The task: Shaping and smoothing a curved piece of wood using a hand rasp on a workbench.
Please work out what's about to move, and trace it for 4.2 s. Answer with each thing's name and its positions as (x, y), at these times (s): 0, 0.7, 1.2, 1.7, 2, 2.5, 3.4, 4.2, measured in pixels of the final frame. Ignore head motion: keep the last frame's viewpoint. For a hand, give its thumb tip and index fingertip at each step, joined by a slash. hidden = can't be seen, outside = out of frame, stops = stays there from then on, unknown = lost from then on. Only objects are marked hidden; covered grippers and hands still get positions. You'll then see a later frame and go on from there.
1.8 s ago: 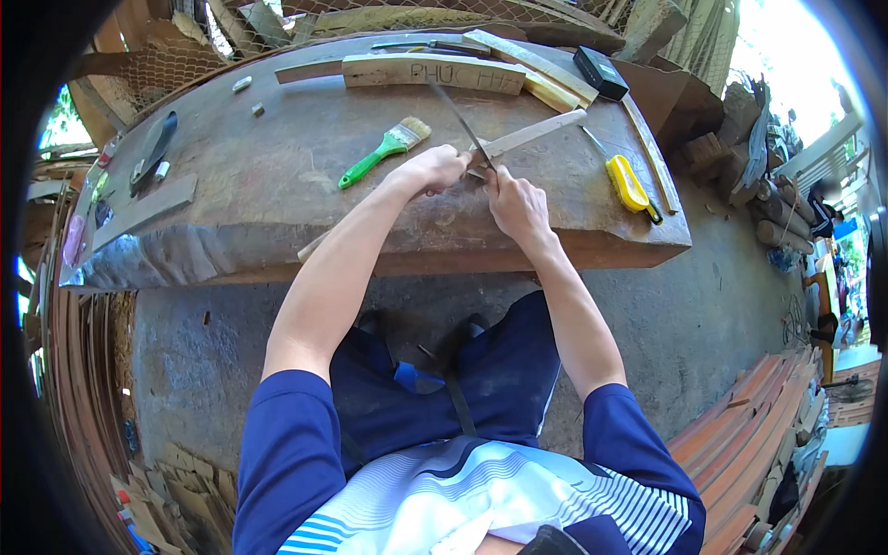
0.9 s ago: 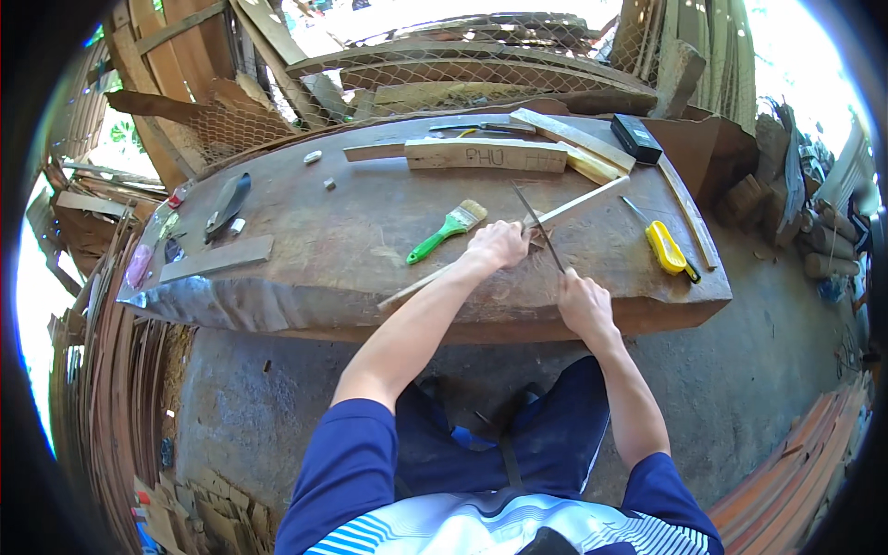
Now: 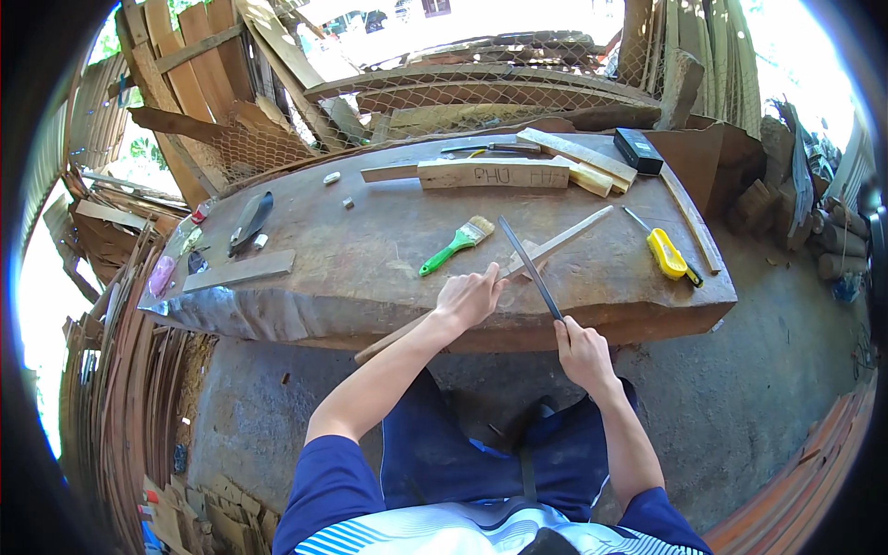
long curved wooden strip: (493, 282) (444, 294) (460, 279) (457, 271) (460, 271) stops
dark metal hand rasp: (533, 272) (568, 286) (556, 288) (520, 272) (481, 258) (478, 257) (490, 264) (490, 272)
small wooden block: (527, 264) (540, 241) (588, 246) stops
left hand: (503, 282)/(487, 281) (445, 299)/(435, 297) (472, 278)/(460, 276) (471, 269)/(458, 264) (478, 267)/(464, 258) (477, 272)/(465, 265) (480, 268)/(475, 258) (479, 271)/(475, 258)
right hand: (558, 324)/(564, 334) (597, 323)/(602, 334) (586, 331)/(591, 339) (546, 316)/(552, 319) (507, 293)/(520, 305) (504, 285)/(518, 297) (510, 302)/(526, 315) (506, 309)/(520, 321)

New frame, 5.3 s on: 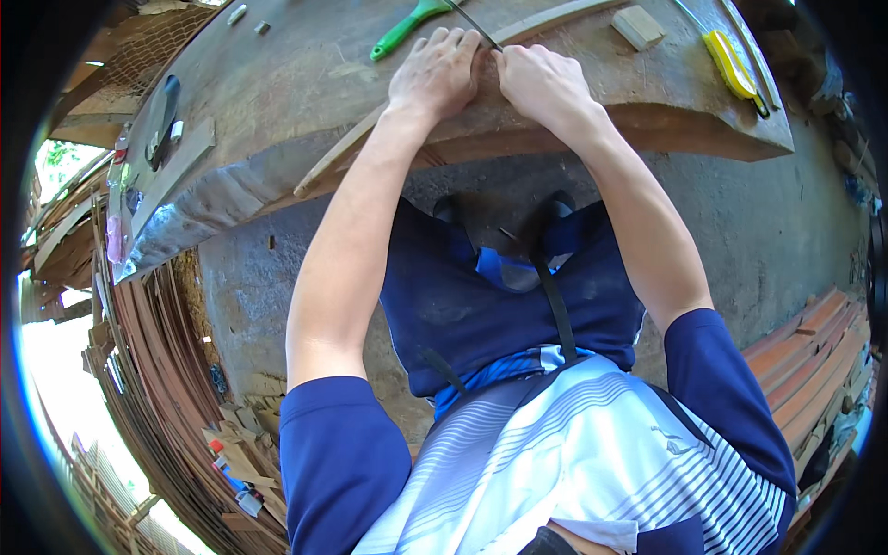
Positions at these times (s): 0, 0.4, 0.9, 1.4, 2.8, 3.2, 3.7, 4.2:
long curved wooden strip: (455, 58) (443, 46) (440, 43) (443, 46) (458, 52) (452, 57) (439, 44) (445, 48)
dark metal hand rasp: (470, 21) (526, 65) (493, 49) (506, 63) (499, 49) (518, 76) (504, 56) (481, 44)
left hand: (482, 52)/(469, 44) (464, 40)/(455, 27) (452, 44)/(441, 40) (448, 44)/(438, 41) (474, 48)/(463, 42) (467, 49)/(455, 41) (453, 39)/(440, 35) (458, 48)/(447, 44)
right hand: (496, 57)/(513, 75) (575, 132)/(591, 149) (538, 99)/(555, 116) (550, 120)/(565, 136) (540, 103)/(558, 122) (554, 142)/(569, 160) (552, 112)/(572, 131) (504, 81)/(523, 99)

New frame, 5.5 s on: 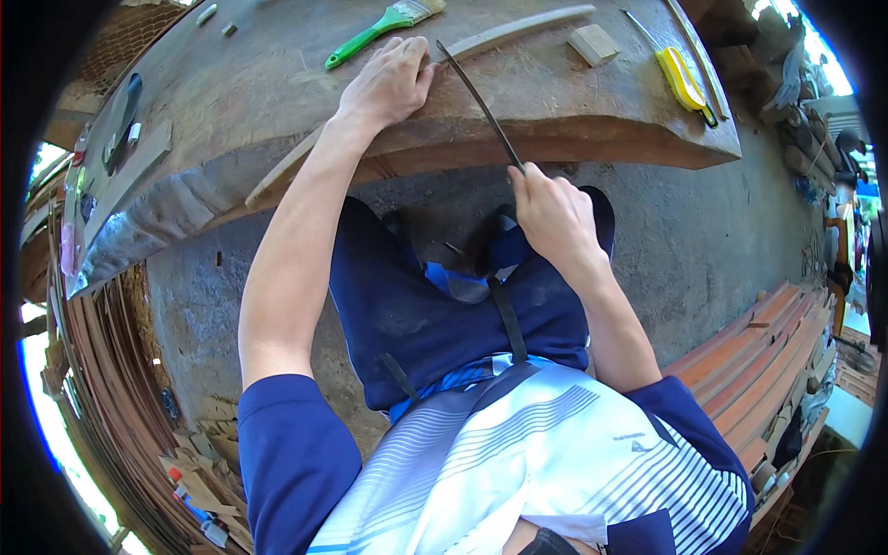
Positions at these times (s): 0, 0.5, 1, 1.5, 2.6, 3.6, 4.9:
long curved wooden strip: (411, 72) (409, 68) (411, 73) (396, 57) (441, 117) (414, 105) (430, 99)
dark metal hand rasp: (483, 104) (466, 81) (454, 58) (461, 66) (500, 103) (518, 121) (458, 63)
left hand: (430, 65)/(420, 58) (432, 62)/(421, 54) (437, 65)/(425, 58) (410, 46)/(398, 41) (452, 108)/(440, 128) (441, 107)/(426, 88) (455, 91)/(439, 80)
right hand: (513, 170)/(528, 183) (487, 152)/(497, 156) (479, 112)/(497, 130) (503, 116)/(519, 134) (548, 202)/(560, 209) (555, 209)/(560, 222) (495, 114)/(509, 135)

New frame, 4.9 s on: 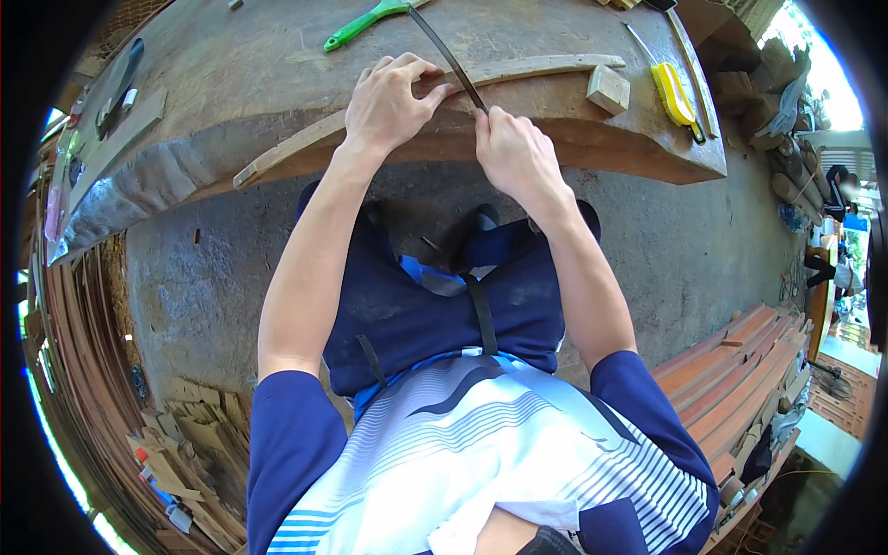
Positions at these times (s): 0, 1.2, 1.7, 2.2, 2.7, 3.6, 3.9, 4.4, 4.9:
long curved wooden strip: (420, 92) (419, 92) (415, 93) (416, 87) (403, 73) (407, 75) (405, 74) (399, 71) (387, 72)
dark metal hand rasp: (452, 60) (481, 98) (483, 105) (473, 89) (476, 92) (447, 48) (476, 80) (450, 65) (429, 50)
left hand: (445, 86)/(431, 74) (447, 86)/(432, 69) (445, 83)/(429, 66) (445, 75)/(429, 60) (431, 65)/(419, 51) (436, 67)/(425, 54) (440, 67)/(428, 53) (426, 62)/(416, 52) (413, 61)/(402, 49)
right hand: (481, 112)/(493, 135) (508, 164)/(522, 184) (510, 171)/(523, 189) (493, 139)/(507, 159) (510, 155)/(522, 173) (477, 100)/(494, 116) (506, 141)/(516, 158) (477, 120)/(485, 124) (459, 96)/(476, 114)

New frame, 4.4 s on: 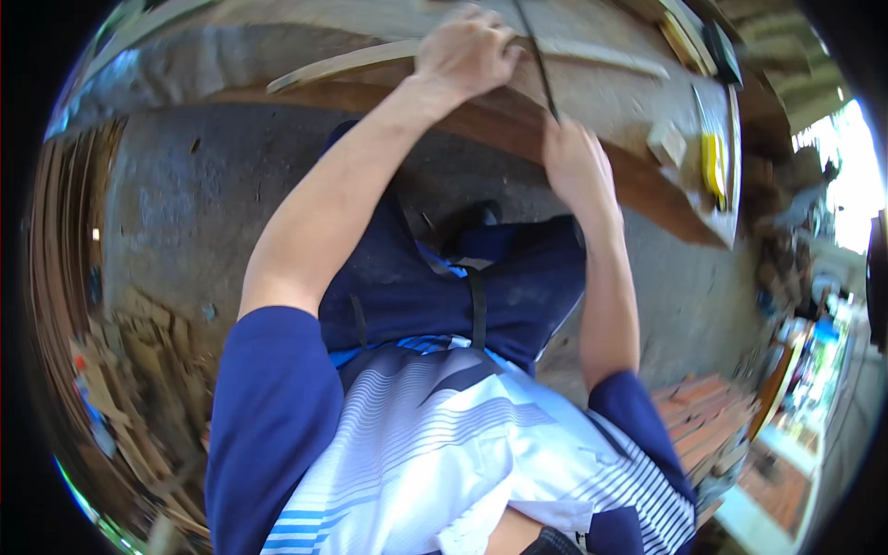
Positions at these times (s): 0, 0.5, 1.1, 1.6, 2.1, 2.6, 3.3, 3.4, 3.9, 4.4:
long curved wooden strip: (483, 46) (470, 42) (454, 38) (444, 30) (442, 31) (448, 35) (437, 27) (454, 35) (465, 48) (444, 26)
dark metal hand rasp: (538, 60) (521, 38) (526, 82) (504, 70) (506, 64) (502, 48) (505, 58) (501, 48) (516, 56) (526, 80)
left hand: (514, 47)/(506, 35) (502, 42)/(493, 27) (487, 40)/(478, 26) (469, 27)/(463, 10) (470, 29)/(467, 15) (478, 36)/(475, 22) (464, 27)/(458, 16) (482, 41)/(476, 29) (491, 46)/(488, 30) (472, 26)/(467, 19)
right hand: (546, 119)/(546, 126) (535, 91)/(539, 113) (535, 152)/(539, 167) (521, 129)/(526, 143) (518, 127)/(519, 139) (504, 96)/(512, 113) (518, 106)/(520, 129) (502, 92)/(507, 113) (514, 111)/(517, 127) (532, 152)/(534, 170)

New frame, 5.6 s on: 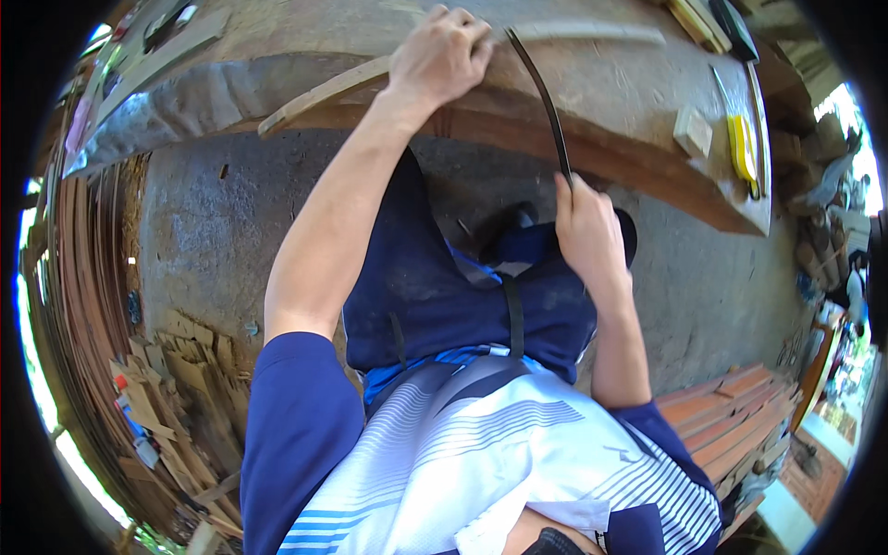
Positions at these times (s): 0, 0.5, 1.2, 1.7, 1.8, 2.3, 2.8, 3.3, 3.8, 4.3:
long curved wooden strip: (461, 47) (438, 32) (475, 52) (477, 53) (475, 54) (473, 55) (457, 44) (472, 60) (475, 53) (474, 52)
dark metal hand rasp: (548, 101) (578, 137) (543, 66) (520, 60) (519, 58) (519, 56) (499, 32) (506, 44) (511, 35) (516, 61)
left hand: (491, 47)/(486, 32) (469, 28)/(454, 17) (495, 62)/(477, 43) (497, 63)/(475, 45) (496, 61)/(475, 45) (504, 59)/(483, 42) (487, 44)/(471, 31) (497, 67)/(483, 44) (506, 58)/(489, 41) (497, 58)/(481, 44)
right hand: (559, 181)/(564, 195) (597, 213)/(596, 227) (562, 147)/(563, 155) (535, 135)/(543, 148) (536, 135)/(543, 146) (542, 129)/(551, 143) (529, 91)/(539, 108) (531, 107)/(541, 122) (537, 94)/(547, 112) (540, 130)/(552, 147)

